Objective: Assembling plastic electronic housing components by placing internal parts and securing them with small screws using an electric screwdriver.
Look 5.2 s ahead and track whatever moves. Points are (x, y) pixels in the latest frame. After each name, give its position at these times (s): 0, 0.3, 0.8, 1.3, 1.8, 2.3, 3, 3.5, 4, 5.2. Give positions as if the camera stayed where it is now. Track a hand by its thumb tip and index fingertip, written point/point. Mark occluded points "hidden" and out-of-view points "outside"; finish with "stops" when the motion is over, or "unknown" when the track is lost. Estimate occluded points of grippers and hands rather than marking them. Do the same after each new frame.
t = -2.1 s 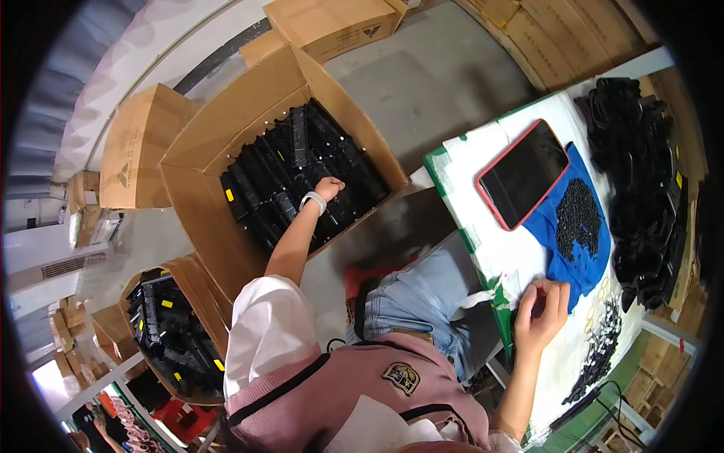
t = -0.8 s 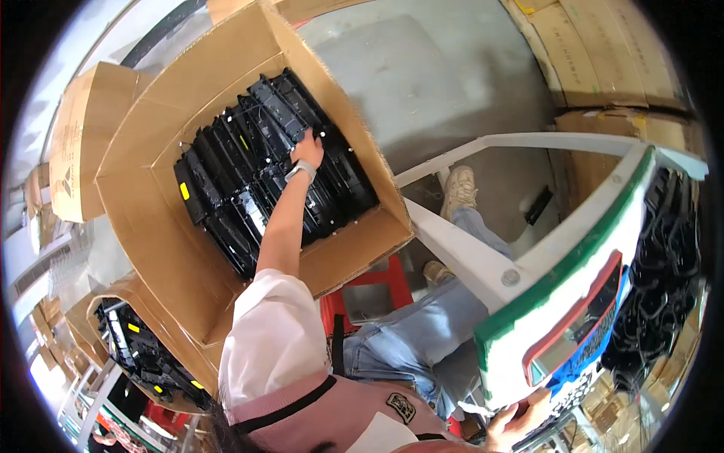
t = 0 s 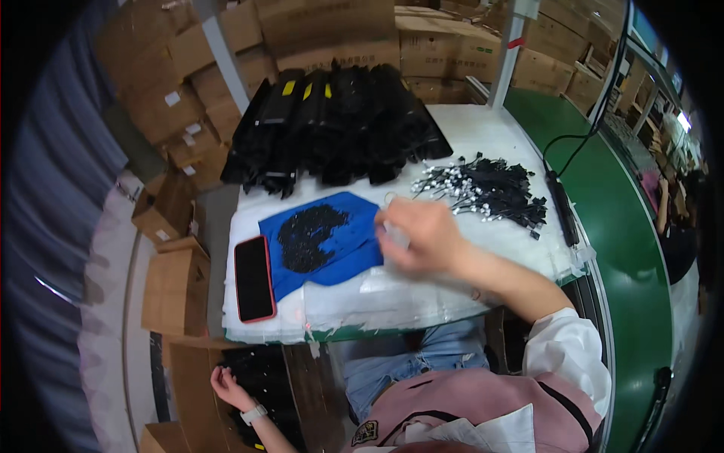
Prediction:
black plastic housing shell: hidden hidden hidden hidden hidden (458, 96) (453, 258) (456, 305) (447, 287) (447, 287)
black plastic housing shell: hidden hidden hidden hidden hidden (450, 113) (429, 276) (443, 249) stops
black electric screwdriver: (562, 208) (562, 208) (562, 208) (562, 208) (562, 208) (562, 208) (562, 208) (562, 208) (562, 208) (602, 204)
left hand: (223, 370)/(219, 367) (241, 307)/(235, 299) (321, 263)/(321, 256) (325, 264)/(325, 258) (328, 264)/(329, 258) (331, 265)/(332, 260) (371, 285)/(369, 272) (379, 306)/(363, 279) (348, 254)/(347, 245) (413, 249)/(414, 244)
right hand: (389, 231)/(386, 224) (408, 87)/(415, 82) (368, 86)/(374, 80) (418, 81)/(417, 72) (414, 100)/(426, 85) (443, 62)/(448, 61) (457, 282)/(450, 273) (457, 337)/(452, 333) (469, 292)/(458, 273) (606, 206)/(597, 170)

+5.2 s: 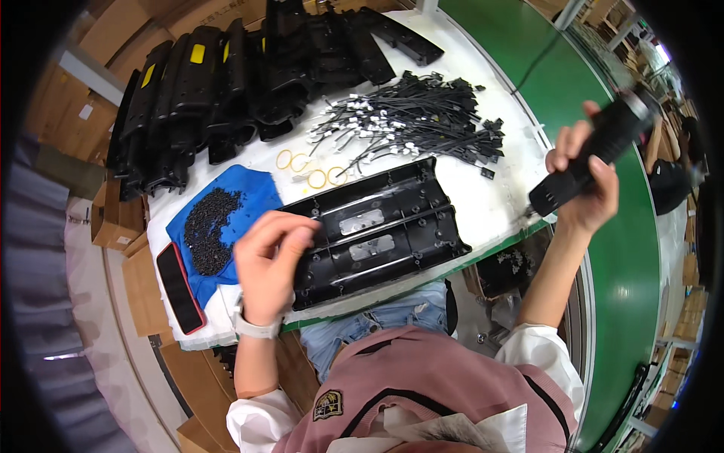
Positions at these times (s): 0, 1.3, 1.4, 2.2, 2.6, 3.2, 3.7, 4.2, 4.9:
black electric screwdriver: (590, 153) (572, 232) (573, 233) (572, 237) (571, 237) (578, 244) (571, 243) (566, 243) (555, 273)
black sensor cable with white connector: hidden hidden hidden hidden hidden (443, 61) (344, 94) (292, 155) (343, 190)
left hand: (309, 233)/(310, 226) (418, 157)/(403, 138) (406, 128)/(388, 113) (352, 114)/(346, 110) (396, 86)/(391, 85) (411, 61)/(402, 58) (286, 95)/(283, 85) (263, 163)/(269, 153) (350, 199)/(344, 186)
right hand: (599, 161)/(583, 99) (605, 227)/(595, 174) (603, 231)/(594, 177) (581, 244)/(574, 199) (579, 248)/(571, 200) (583, 254)/(575, 208) (582, 255)/(577, 206) (584, 249)/(575, 194) (560, 328)/(571, 237)

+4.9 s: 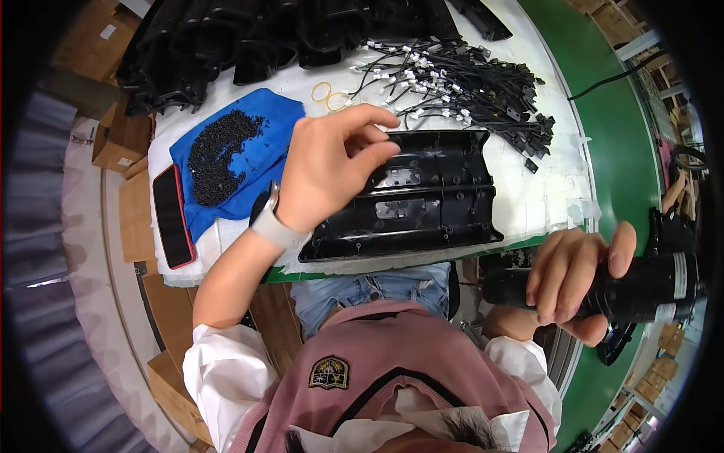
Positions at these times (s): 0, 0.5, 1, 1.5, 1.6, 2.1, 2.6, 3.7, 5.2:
black electric screwdriver: (590, 288) (568, 307) (480, 153) (462, 138) (465, 136) (466, 143) (449, 133) (506, 199) (492, 162)
black sensor cable with white connector: (405, 134) (447, 205) (431, 208) hidden hidden hidden hidden (431, 204) (431, 204)
left hand: (391, 149)/(388, 134) (393, 213)/(388, 206) (391, 218)/(385, 211) unknown
right hand: (585, 345)/(619, 258) (551, 384)/(582, 315) (464, 201)/(476, 58) (437, 161)/(449, 79) (432, 155)/(445, 79) (422, 160)/(442, 84) (385, 162)/(409, 104) (489, 260)/(487, 116) (535, 181)/(483, 92)

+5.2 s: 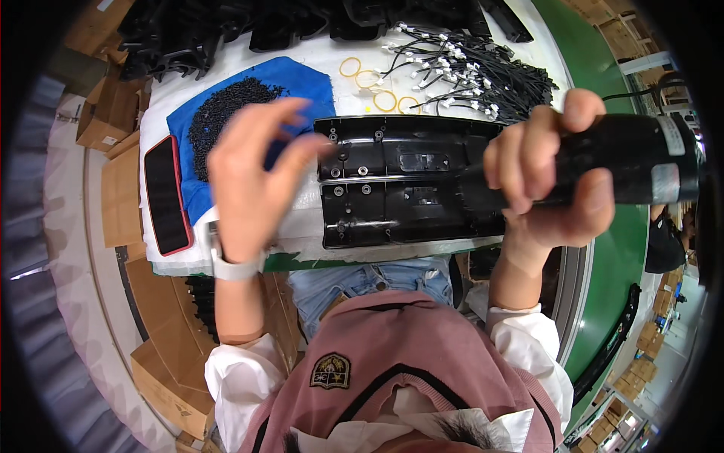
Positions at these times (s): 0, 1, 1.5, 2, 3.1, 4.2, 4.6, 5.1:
black electric screwdriver: (571, 165) (524, 136) (541, 170) (586, 231) (622, 290) (614, 292) (608, 298) (622, 300)
black sensor cable with white connector: hidden hidden hidden hidden (543, 111) (434, 17) (428, 62) (437, 17)
left hand: (313, 149)/(297, 111) (221, 128)/(215, 130) (339, 163)/(338, 154) (421, 229)/(418, 215) (527, 116)/(534, 113) (403, 3)/outside (413, 67)/(403, 72) (401, 20)/(408, 6)
right hand: (610, 188)/(565, 101) (463, 158)/(474, 107) (471, 187)/(488, 125) (657, 273)/(653, 215) (639, 324)/(643, 282) (630, 318)/(634, 278) (623, 340)/(635, 284) (620, 342)/(625, 287)

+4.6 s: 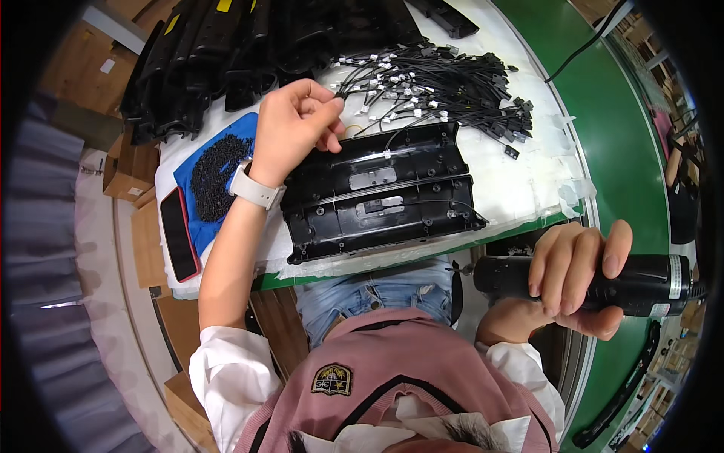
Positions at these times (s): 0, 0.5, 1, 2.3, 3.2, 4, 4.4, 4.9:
black electric screwdriver: (581, 281) (593, 280) (599, 263) (563, 276) (556, 286) (553, 286) (558, 283) (496, 203)
black sensor cable with white connector: (353, 88) (343, 47) hidden (402, 63) (358, 46) (367, 2) (373, 121) (389, 182)
left hand: (339, 97)/(335, 104) (309, 63)/(321, 46) (294, 35)/(299, 23) (378, 66)/(391, 49) (354, 46)/(363, 32) outside (352, 126)/(376, 94) (381, 183)/(378, 176)
right hand: (612, 332)/(618, 256) (600, 336)/(594, 260) (573, 302)/(560, 238) (564, 317)/(570, 250) (551, 341)/(561, 270) (551, 347)/(558, 276) (589, 360)/(596, 283) (532, 313)/(531, 173)

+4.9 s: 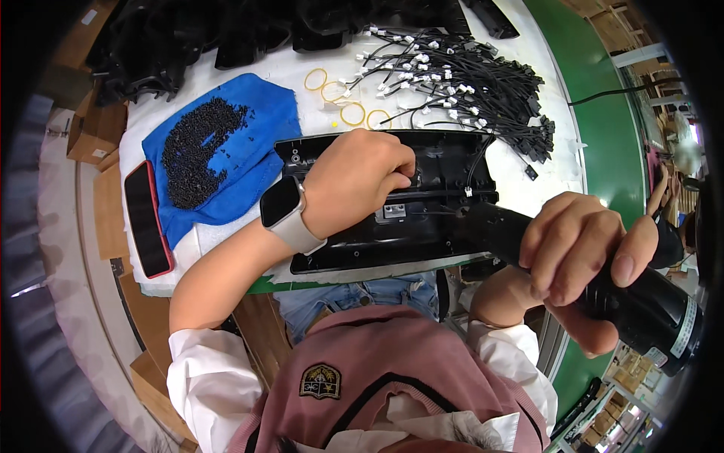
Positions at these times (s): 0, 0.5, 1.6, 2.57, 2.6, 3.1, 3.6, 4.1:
black electric screwdriver: (583, 277) (545, 239) (519, 215) (581, 289) (584, 287) (626, 269) (609, 257) (556, 261)
black sensor cable with white connector: (412, 181) (408, 180) (406, 177) (343, 179) stops
left hand: (404, 181)/(402, 173) (401, 178)/(394, 174) (400, 177)/(394, 174) (245, 144)/(240, 139) (246, 142)/(241, 139) (332, 181)/(323, 175) (369, 224)/(377, 215) (386, 239)/(391, 218)
right hand: (587, 372)/(624, 271) (545, 343)/(571, 217) (480, 278)/(518, 188) (567, 357)/(576, 270) (562, 350)/(569, 265) (625, 307)/(605, 227) (626, 290)/(614, 223) (631, 309)/(631, 241)

